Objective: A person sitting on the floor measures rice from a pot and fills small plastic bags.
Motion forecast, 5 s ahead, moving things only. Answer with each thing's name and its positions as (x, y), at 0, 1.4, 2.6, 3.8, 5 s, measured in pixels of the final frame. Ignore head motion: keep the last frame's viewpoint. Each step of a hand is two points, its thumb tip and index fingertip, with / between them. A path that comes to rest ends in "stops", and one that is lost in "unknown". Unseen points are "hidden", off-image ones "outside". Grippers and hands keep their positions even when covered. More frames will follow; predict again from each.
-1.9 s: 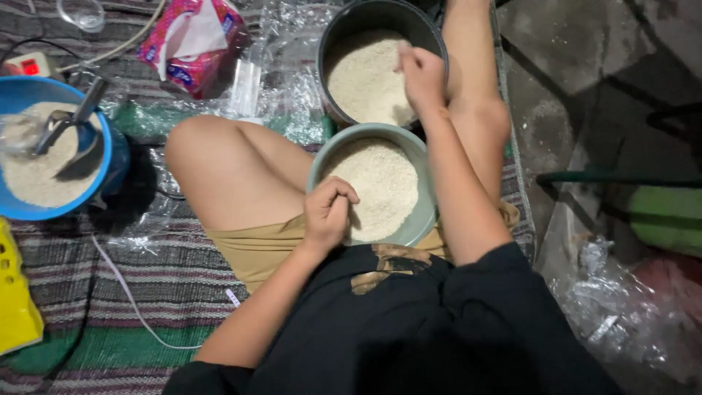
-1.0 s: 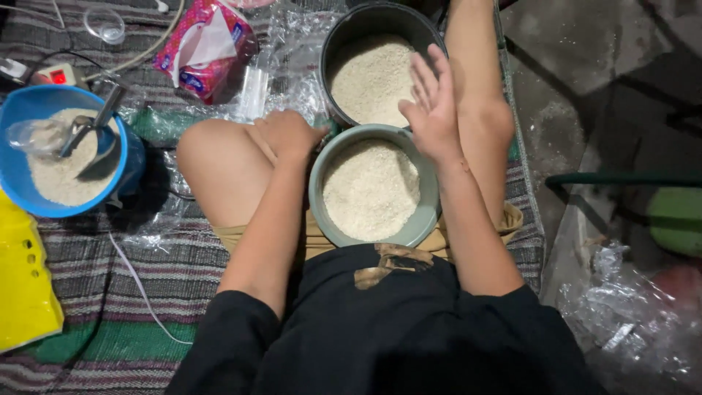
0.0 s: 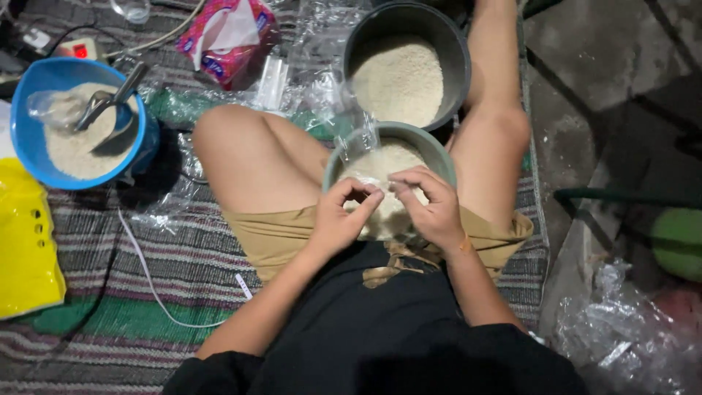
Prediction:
small clear plastic bag: (358, 143) (348, 175) (376, 192) (334, 122) (366, 162)
left hand: (384, 196)/(376, 192) (372, 216)/(389, 170) (356, 189)/(368, 158) (349, 133)/(351, 99) (402, 196)/(387, 160)
right hand: (392, 185)/(390, 179) (410, 188)/(426, 174) (406, 199)/(402, 191) (449, 16)/outside (387, 215)/(382, 199)

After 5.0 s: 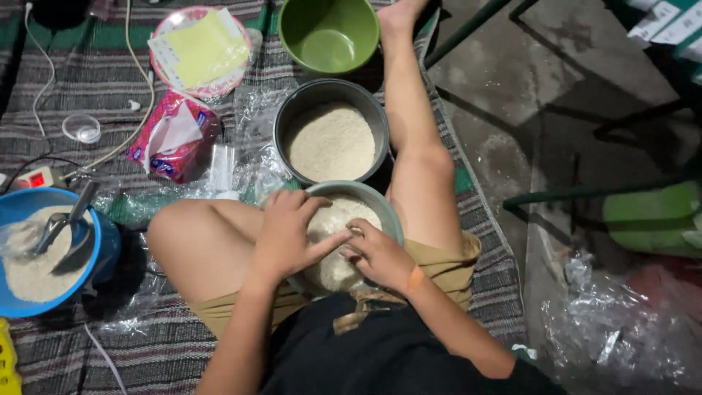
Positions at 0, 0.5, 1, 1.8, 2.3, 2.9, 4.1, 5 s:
small clear plastic bag: (310, 211) (296, 202) (300, 205) (304, 203) (306, 203) (317, 203) (333, 199) (331, 207)
clear plastic measuring cup: (349, 238) (353, 238) (364, 224) (355, 238) (358, 235) (369, 227) (379, 209) (386, 209)
left hand: (348, 237)/(330, 206) (312, 238)/(320, 219) (310, 223)/(311, 217) (313, 218)/(310, 212) (312, 216)/(312, 207) (310, 205)/(309, 196) (338, 207)/(338, 198) (317, 206)/(318, 193)
right hand: (347, 256)/(340, 242) (359, 254)/(348, 223) (358, 235)/(363, 205) (345, 249)/(351, 225) (360, 231)/(357, 212) (373, 228)/(375, 204) (392, 215)/(396, 196) (399, 214)/(405, 196)

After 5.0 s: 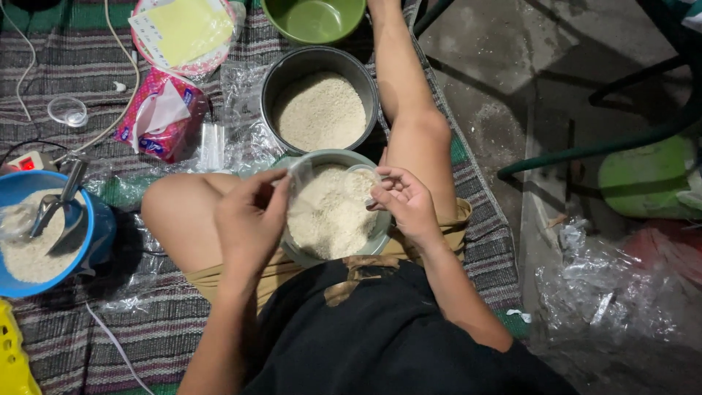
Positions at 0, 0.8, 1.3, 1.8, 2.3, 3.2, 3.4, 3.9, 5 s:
small clear plastic bag: (301, 184) (270, 200) (270, 200) (280, 204) (288, 195) (327, 204) (321, 208) (319, 209) (316, 205)
clear plastic measuring cup: (363, 185) (375, 181) (373, 177) (364, 183) (357, 185) (372, 176) (353, 195) (345, 219) (352, 218)
left hand: (286, 185)/(286, 171) (324, 200)/(325, 191) (334, 186)/(334, 179) (343, 182)/(344, 179) (334, 188)/(336, 183) (312, 188)/(313, 178) (300, 192)/(301, 182) (298, 194)/(300, 183) (305, 185)/(304, 176)
right hand: (376, 188)/(381, 170) (392, 179)/(391, 165) (381, 181)/(393, 161) (356, 193)/(376, 170) (347, 204)/(365, 186) (368, 187)/(389, 159) (347, 214)/(354, 176) (348, 238)/(341, 208) (360, 217)/(353, 195)

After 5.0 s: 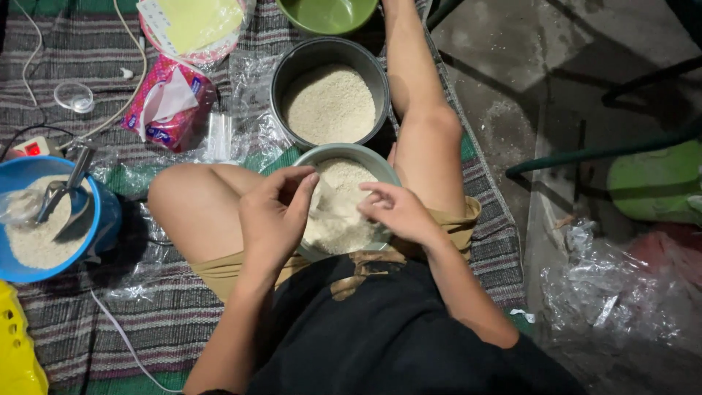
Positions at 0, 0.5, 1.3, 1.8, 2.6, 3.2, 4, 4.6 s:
small clear plastic bag: (324, 199) (341, 198) (335, 198) (338, 198) (335, 209) (323, 212) (332, 204) (338, 200)
clear plastic measuring cup: (356, 213) (373, 172) (353, 173) (355, 176) (356, 210) (351, 218) (371, 180) (369, 164)
left hand: (314, 179)/(312, 169) (333, 169)/(335, 163) (331, 170)/(333, 162) (325, 176)/(327, 168) (320, 196)/(322, 189) (307, 191)/(311, 184) (316, 192)/(318, 186) (328, 178)/(330, 173)
right hand: (365, 212)/(358, 190) (385, 181)/(393, 149) (344, 196)/(367, 173) (353, 196)/(377, 168) (348, 217)/(349, 198) (357, 222)/(353, 204) (383, 187)/(389, 160) (377, 174)/(391, 145)

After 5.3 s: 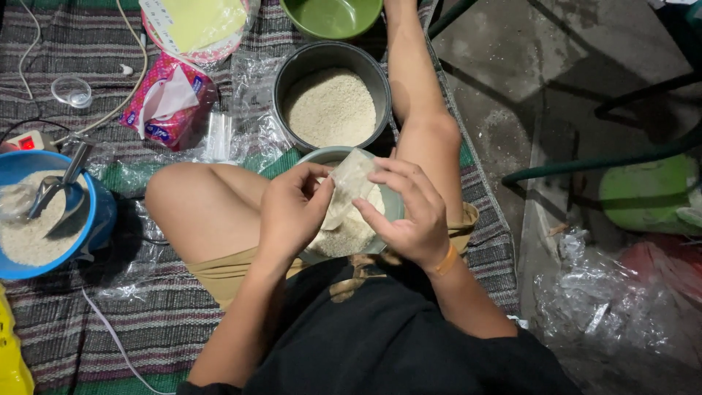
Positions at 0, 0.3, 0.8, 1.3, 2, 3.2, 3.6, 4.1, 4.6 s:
clear plastic measuring cup: (354, 176) (350, 180) (372, 164) (355, 199) (355, 206) (362, 203) (370, 184) (376, 168) (361, 174)
right hand: (355, 197)/(370, 175) (353, 204)/(364, 185) (374, 176)/(393, 151) (363, 204)/(349, 181) (365, 205)/(357, 187) (369, 204)/(369, 178) (383, 190)/(385, 165) (394, 171)/(398, 147) (361, 190)/(375, 161)

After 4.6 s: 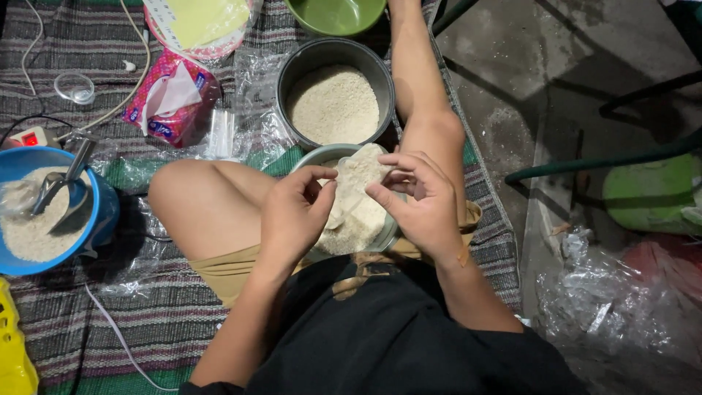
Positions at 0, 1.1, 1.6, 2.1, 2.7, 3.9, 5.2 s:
clear plastic measuring cup: (364, 170) (346, 185) (381, 153) (360, 174) (357, 200) (353, 219) (381, 169)
right hand: (364, 186)/(378, 158) (349, 206)/(355, 191) (381, 173)/(403, 139) (364, 187)/(362, 154) (360, 224)/(355, 194) (351, 224)/(366, 210) (396, 170)/(398, 147)

